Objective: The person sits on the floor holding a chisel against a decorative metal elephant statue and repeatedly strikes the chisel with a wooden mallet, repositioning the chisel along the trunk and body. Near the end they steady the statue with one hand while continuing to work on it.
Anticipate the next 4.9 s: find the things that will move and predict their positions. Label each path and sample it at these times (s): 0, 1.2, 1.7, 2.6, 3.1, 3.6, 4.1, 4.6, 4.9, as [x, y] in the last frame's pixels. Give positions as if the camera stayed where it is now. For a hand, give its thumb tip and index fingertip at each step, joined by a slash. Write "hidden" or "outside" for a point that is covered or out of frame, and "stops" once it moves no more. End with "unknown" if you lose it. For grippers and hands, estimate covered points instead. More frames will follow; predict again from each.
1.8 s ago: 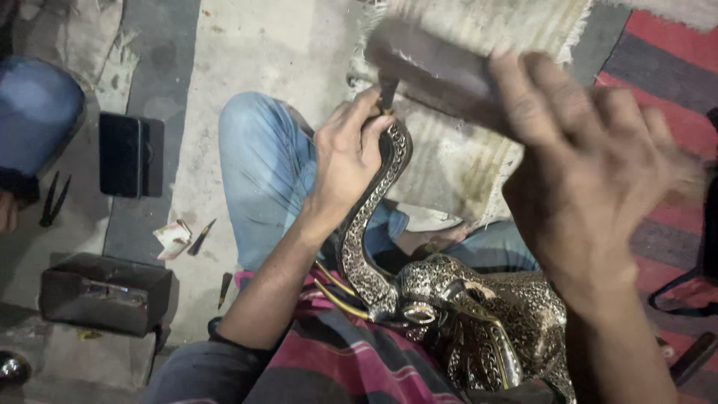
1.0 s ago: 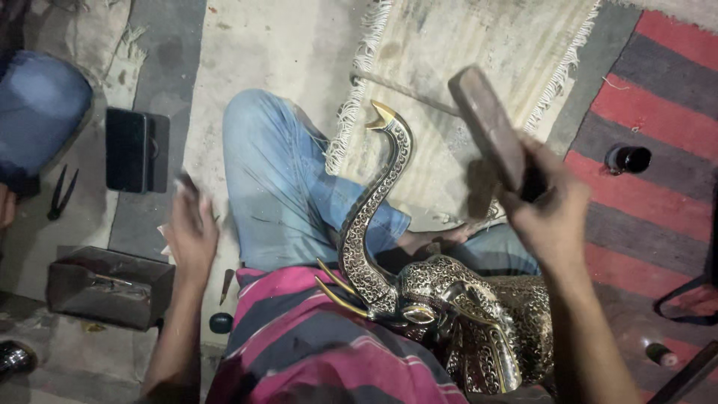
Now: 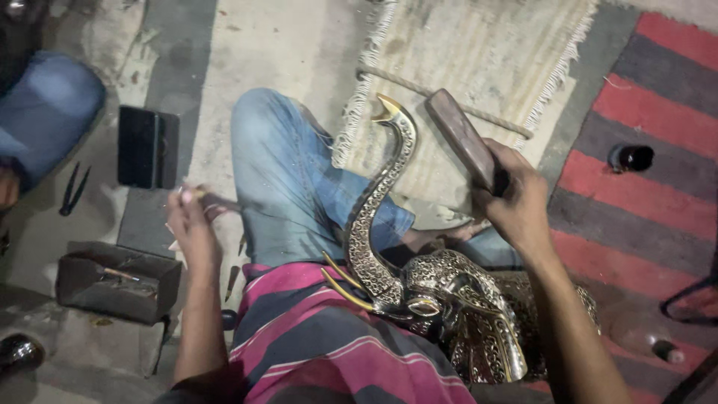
dark wooden mallet: [469, 146] [469, 145] [489, 127] [500, 85] [481, 82] [491, 87] [500, 82] [501, 77] [493, 79]
small chisel with brass-colored tip: [195, 194] [349, 114] [368, 109] [374, 120] [372, 123] [374, 128] [376, 124] [380, 112] [381, 116]
left hand: [182, 171]/[193, 164] [364, 128]/[365, 112] [390, 117]/[373, 107] [380, 124]/[372, 101] [382, 128]/[367, 99] [386, 126]/[380, 110] [389, 124]/[373, 100] [394, 124]/[386, 116] [395, 124]/[383, 112]
right hand: [479, 195]/[485, 142] [481, 193]/[486, 141] [490, 172]/[503, 138] [503, 107]/[447, 63] [497, 119]/[436, 69] [499, 127]/[440, 75] [517, 127]/[451, 70] [532, 123]/[467, 73] [540, 125]/[467, 71]

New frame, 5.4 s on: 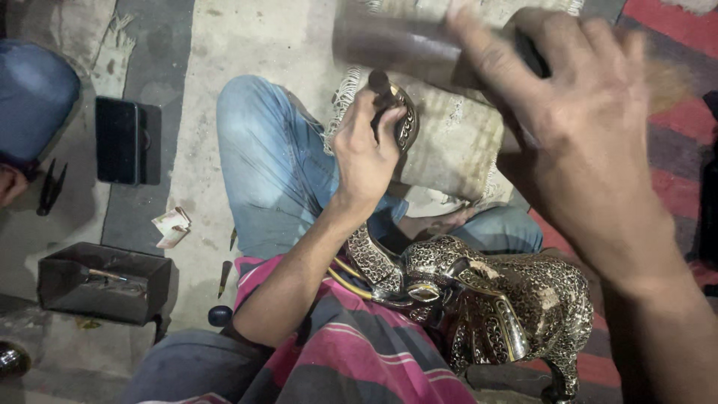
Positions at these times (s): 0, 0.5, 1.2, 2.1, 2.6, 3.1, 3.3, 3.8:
dark wooden mallet: [488, 58] [498, 64] [496, 65] [501, 93] [502, 95] [482, 85] [498, 105] [484, 91]
small chisel with brass-colored tip: [381, 92] [382, 95] [384, 118] [390, 119] [393, 120] stops
left hand: [392, 109]/[381, 91] [390, 114]/[379, 94] [391, 121]/[383, 116] [392, 128]/[384, 116] [392, 129]/[389, 117] [393, 130]/[385, 114] stops
right hand: [501, 116]/[473, 39] [539, 110]/[479, 51] [525, 105]/[464, 33] [523, 129]/[474, 59] [529, 135]/[489, 64] [509, 156]/[502, 64] [521, 147]/[485, 74] [518, 168]/[512, 62]

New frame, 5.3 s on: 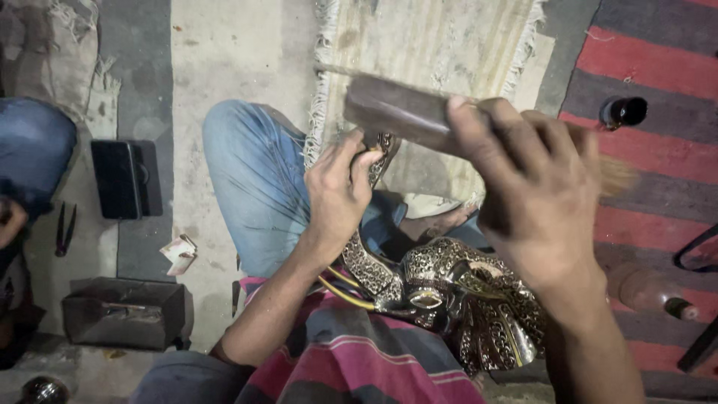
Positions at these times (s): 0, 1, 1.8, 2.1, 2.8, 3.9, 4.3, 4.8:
dark wooden mallet: [466, 129] [468, 143] [459, 132] [457, 142] [451, 145] [458, 163] [456, 170] [451, 173]
small chisel with brass-colored tip: [371, 140] [370, 148] [368, 144] [364, 143] [362, 148] [361, 157] [356, 168] [355, 171]
left hand: [371, 152]/[361, 134] [369, 160]/[362, 139] [365, 163]/[363, 148] [367, 163]/[357, 144] [365, 168]/[357, 152] [355, 177]/[356, 161] [355, 178]/[351, 172] [355, 180]/[348, 168]
right hand: [486, 199]/[460, 105] [502, 213]/[473, 127] [496, 222]/[492, 120] [485, 219]/[489, 121] [491, 214]/[486, 126] [490, 212]/[460, 150] [500, 198]/[455, 144] [481, 211]/[448, 150]

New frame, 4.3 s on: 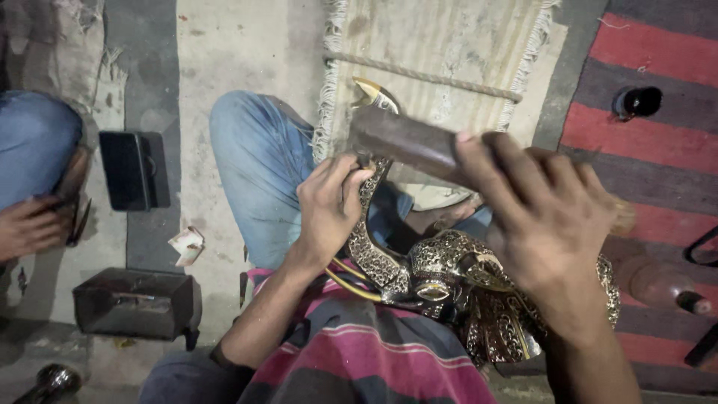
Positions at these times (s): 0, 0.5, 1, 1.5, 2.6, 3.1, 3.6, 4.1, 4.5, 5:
dark wooden mallet: [466, 160] [461, 163] [455, 162] [443, 155] [447, 169] [432, 165] [415, 182] [426, 180] [415, 178] [429, 186]
small chisel with brass-colored tip: [363, 159] [362, 162] [360, 163] [357, 165] [354, 175] [352, 180] [342, 198] [340, 194] [345, 194] [340, 201]
left hand: [362, 169]/[359, 163] [362, 172]/[355, 159] [360, 174]/[354, 166] [359, 177]/[352, 167] [355, 184]/[352, 177] [352, 189]/[353, 180] [349, 195]/[350, 194] [350, 194]/[348, 187] [349, 198]/[348, 192] [347, 198]/[346, 194]
right hand: [511, 189]/[465, 134] [491, 203]/[458, 140] [487, 179]/[456, 140] [489, 202]/[471, 133] [476, 185]/[432, 151] [471, 186]/[439, 137] [464, 213]/[434, 152] [460, 185]/[430, 159] [437, 189]/[405, 142] [452, 191]/[416, 165]

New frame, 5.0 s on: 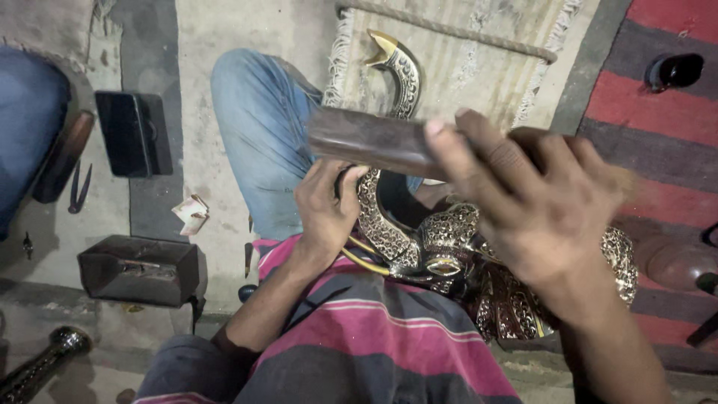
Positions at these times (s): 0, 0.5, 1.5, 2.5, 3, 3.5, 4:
dark wooden mallet: [449, 151] [461, 151] [427, 131] [456, 155] [423, 152] [414, 156] [427, 174]
small chisel with brass-colored tip: [349, 169] [352, 165] [352, 158] [356, 170] [352, 170] [350, 170] [342, 188]
left hand: [356, 167]/[355, 163] [359, 169]/[356, 162] [357, 172]/[355, 163] [356, 176]/[357, 170] [357, 175]/[350, 171] [352, 177]/[351, 174] [354, 182]/[351, 182]
right hand: [473, 158]/[437, 127] [472, 168]/[427, 122] [483, 184]/[452, 102] [475, 178]/[437, 129] [473, 187]/[433, 123] [471, 203]/[426, 126] [454, 194]/[405, 148]

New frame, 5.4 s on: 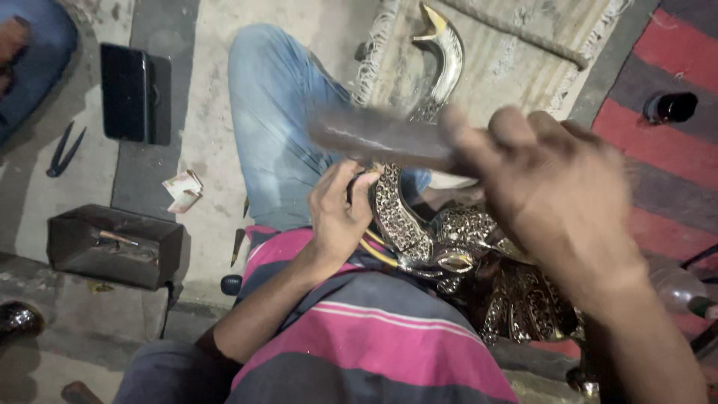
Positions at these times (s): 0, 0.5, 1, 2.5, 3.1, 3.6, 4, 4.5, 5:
dark wooden mallet: [443, 146] [410, 149] [437, 160] [409, 174] [373, 182] [418, 186] [410, 188] [416, 195] [394, 198]
small chisel with brass-colored tip: [363, 168] [354, 186] [352, 187] [347, 198] [347, 211] [349, 208] [348, 210] [348, 214] [347, 221]
left hand: [367, 172]/[367, 167] [366, 179]/[368, 177] [366, 180]/[365, 173] [359, 187]/[360, 183] [359, 193]/[362, 188] [361, 198]/[363, 192] [361, 198]/[360, 191] [360, 200]/[358, 195] [361, 204]/[361, 198]
right hand: [485, 157]/[457, 118] [452, 163]/[454, 131] [464, 167]/[475, 140] [415, 194]/[395, 132] [429, 182]/[382, 142] [444, 188]/[387, 138] [462, 188]/[391, 140] [465, 189]/[404, 153] [440, 193]/[392, 155]

